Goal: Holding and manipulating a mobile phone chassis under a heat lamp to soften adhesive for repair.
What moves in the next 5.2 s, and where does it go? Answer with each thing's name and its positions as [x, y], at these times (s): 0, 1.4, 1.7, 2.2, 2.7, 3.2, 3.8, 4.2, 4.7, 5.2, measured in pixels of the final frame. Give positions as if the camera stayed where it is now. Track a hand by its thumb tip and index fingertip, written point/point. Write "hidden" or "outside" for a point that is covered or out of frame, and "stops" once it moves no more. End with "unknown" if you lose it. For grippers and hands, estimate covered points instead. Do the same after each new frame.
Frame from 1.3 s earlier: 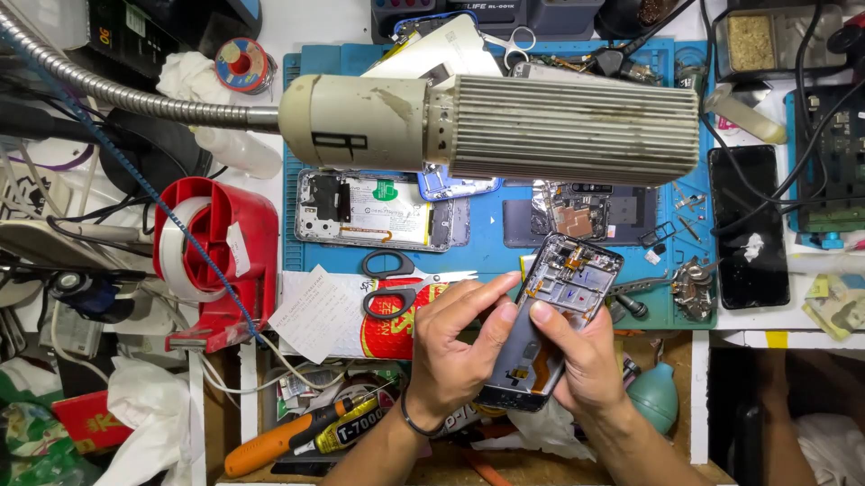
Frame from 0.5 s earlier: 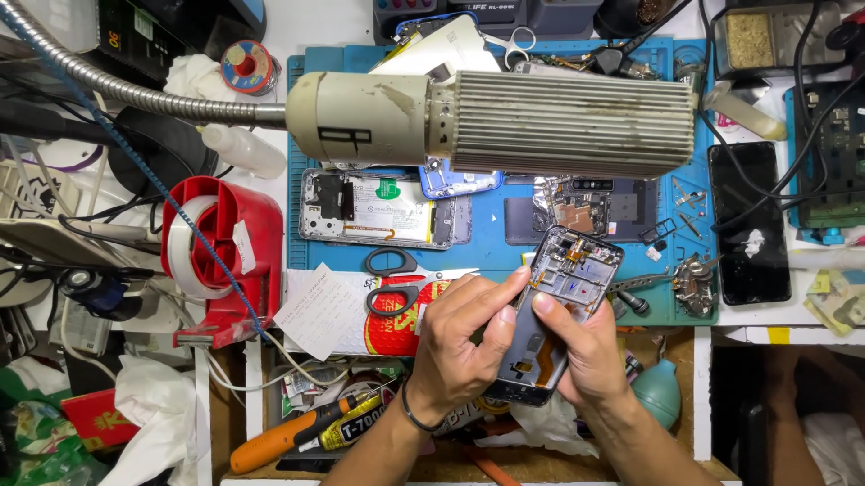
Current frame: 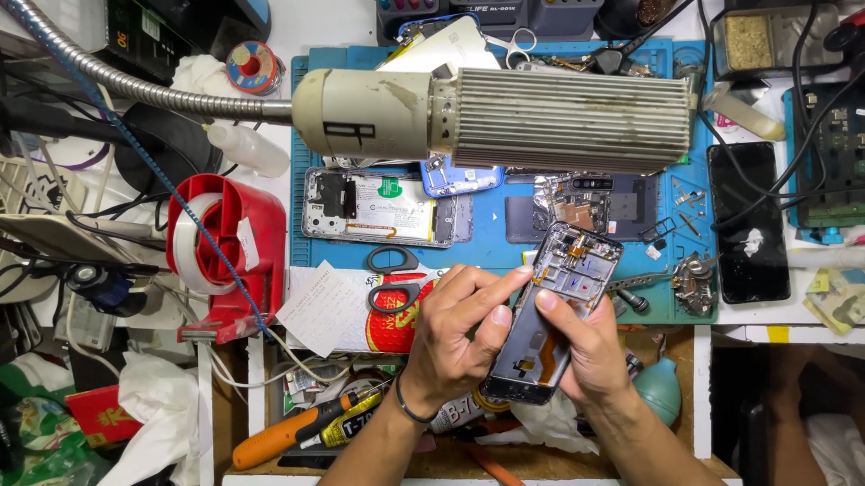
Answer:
opened black phone chassis: [553, 313] [555, 324] [557, 327] [551, 323] [553, 315] [566, 308] [561, 330] [561, 331] [545, 319] [539, 322]
left hand: [503, 308]/[524, 272] [533, 335]/[537, 299] [538, 342]/[541, 303] [531, 337]/[537, 295] [524, 328]/[534, 291] [518, 320]/[532, 285] [546, 363]/[550, 308] [545, 360]/[551, 312] [507, 316]/[512, 294] [494, 316]/[499, 294]
right hand: [543, 295]/[540, 264] [556, 298]/[539, 291] [559, 301]/[545, 294] [556, 296]/[536, 293] [557, 289]/[535, 280] [560, 292]/[550, 267] [570, 302]/[548, 306] [570, 304]/[554, 301] [534, 306]/[529, 286] [523, 315]/[521, 293]

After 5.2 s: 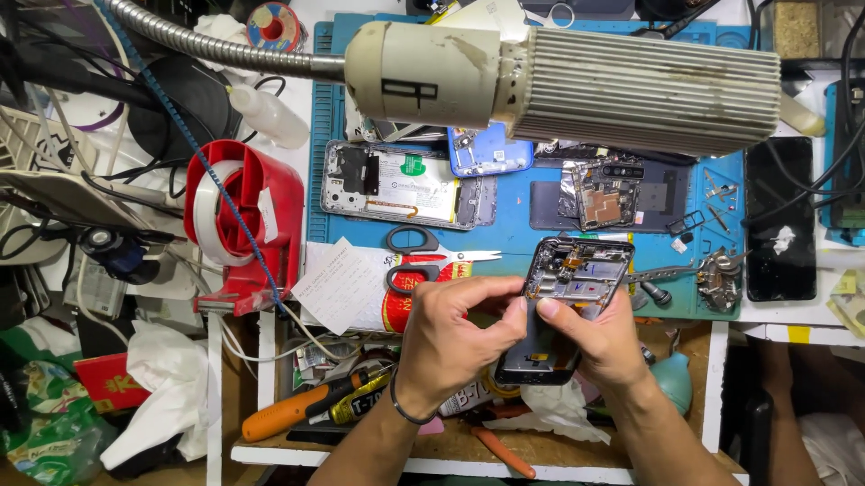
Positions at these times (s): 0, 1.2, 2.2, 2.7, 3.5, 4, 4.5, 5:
opened black phone chassis: [562, 311] [565, 313] [586, 302] [596, 304] [578, 307] [572, 309] stops
left hand: [520, 302]/[526, 280] [524, 302]/[531, 293] [555, 309]/[558, 271] [558, 308]/[560, 270] [544, 305]/[556, 266] [538, 300]/[544, 274] [522, 310]/[529, 281] [526, 307]/[526, 278]
right hand: [544, 303]/[541, 281] [532, 306]/[541, 278] [567, 283]/[566, 261] [572, 286]/[571, 260] [554, 290]/[552, 267] [555, 293]/[550, 264] [533, 302]/[532, 279] [535, 298]/[536, 274]

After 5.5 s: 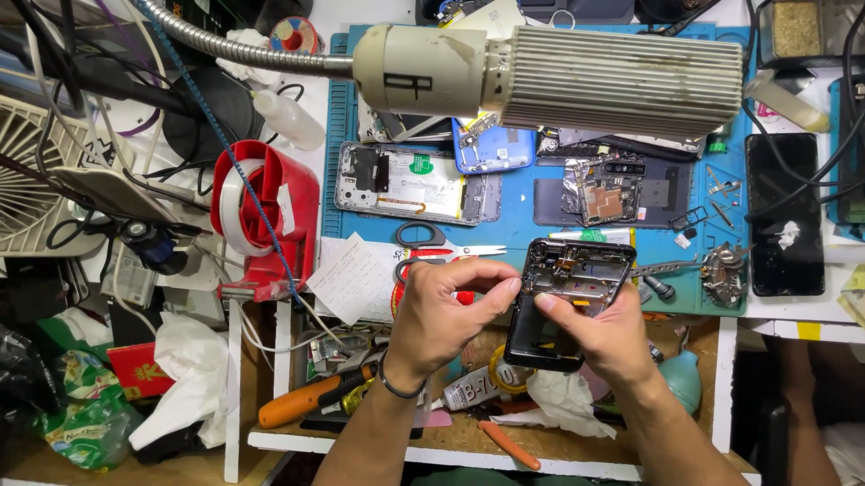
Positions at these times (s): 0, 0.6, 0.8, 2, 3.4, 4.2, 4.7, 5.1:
opened black phone chassis: [566, 304] [561, 308] [561, 307] [648, 273] [635, 293] [632, 294] [628, 294] [616, 297]
left hand: [515, 285]/[524, 273] [511, 289]/[511, 293] [513, 287]/[513, 291] [495, 282]/[487, 288] [597, 299]/[605, 279] [585, 293]/[597, 273] [582, 295]/[594, 272] [574, 305]/[588, 267]
right hand: [529, 296]/[538, 275] [532, 304]/[535, 293] [534, 301]/[535, 288] [663, 249]/[652, 242] [600, 276]/[606, 252] [592, 276]/[594, 260] [589, 275]/[591, 262] [581, 281]/[580, 259]

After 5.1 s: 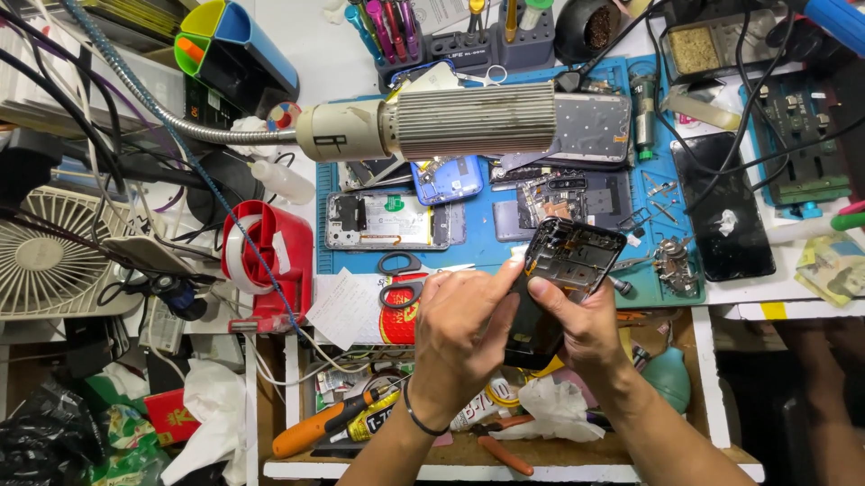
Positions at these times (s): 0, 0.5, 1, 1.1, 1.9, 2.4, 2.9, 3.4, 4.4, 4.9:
opened black phone chassis: [557, 290] [556, 291] [555, 290] [555, 290] [568, 288] [574, 284] [559, 288] [549, 292] stops
left hand: [514, 299]/[518, 264] [512, 298]/[517, 262] [511, 295]/[517, 259] [510, 296]/[517, 262] [527, 295]/[525, 274] [528, 293]/[526, 277] [515, 283]/[517, 264] [505, 272]/[513, 264] [509, 267]/[509, 273] [512, 275]/[521, 258]
right hand: [534, 282]/[532, 265] [533, 282]/[531, 262] [534, 280]/[530, 263] [533, 281]/[529, 267] [546, 274]/[554, 252] [546, 278]/[559, 258] [540, 273]/[545, 254] [520, 283]/[527, 261] [514, 279]/[521, 264] [520, 270]/[525, 264]

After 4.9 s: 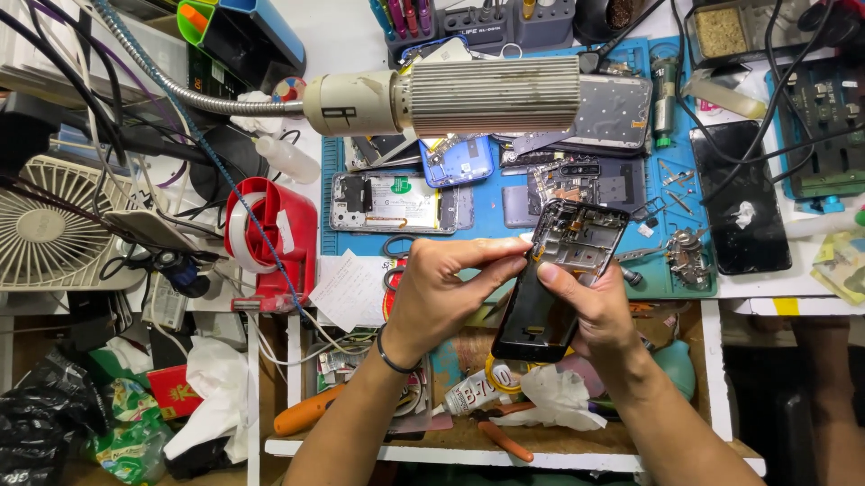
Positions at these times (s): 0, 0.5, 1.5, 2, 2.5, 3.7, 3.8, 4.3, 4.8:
left hand: [521, 264]/[532, 247] [520, 267]/[523, 257] [510, 270]/[512, 244] [511, 276]/[515, 256] [508, 282]/[512, 280] [510, 265]/[514, 258] [509, 263]/[513, 256] [505, 264]/[512, 254] [506, 260]/[513, 248]
right hand: [529, 259]/[535, 253] [518, 269]/[526, 260] [517, 270]/[522, 260] [517, 272]/[522, 263] [517, 272]/[523, 265] [527, 275]/[537, 277] [524, 274]/[532, 278] [522, 273]/[534, 267] [521, 266]/[533, 253]

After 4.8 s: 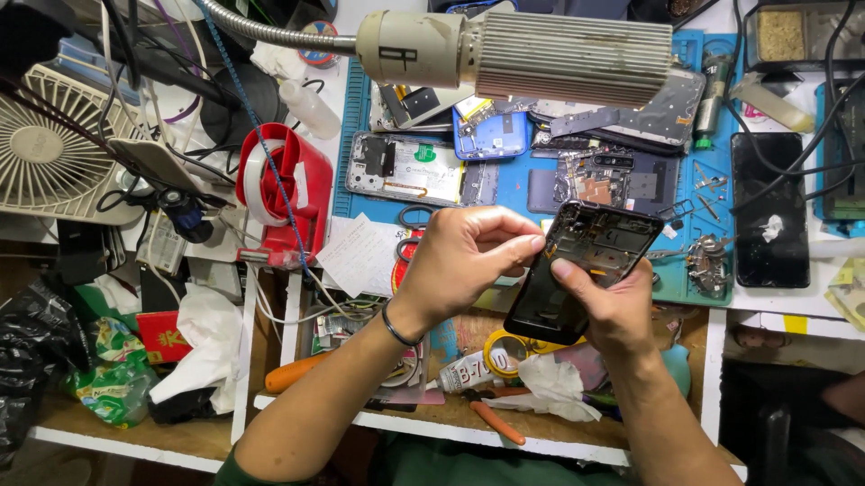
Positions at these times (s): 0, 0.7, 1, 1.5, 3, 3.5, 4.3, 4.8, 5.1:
left hand: [535, 244]/[542, 233] [551, 236]/[544, 247] [555, 229]/[548, 242] [546, 238]/[563, 212] [555, 262]/[560, 209] [549, 255]/[554, 204] [544, 257]/[548, 208] [541, 251]/[549, 242] [536, 253]/[544, 253]
right hand: [543, 253]/[557, 241] [555, 250]/[569, 240] [564, 251]/[573, 231] [577, 251]/[568, 230] [585, 261]/[570, 260] [580, 255]/[559, 243] [580, 260]/[570, 238] [572, 259]/[570, 246] [566, 259]/[567, 246]

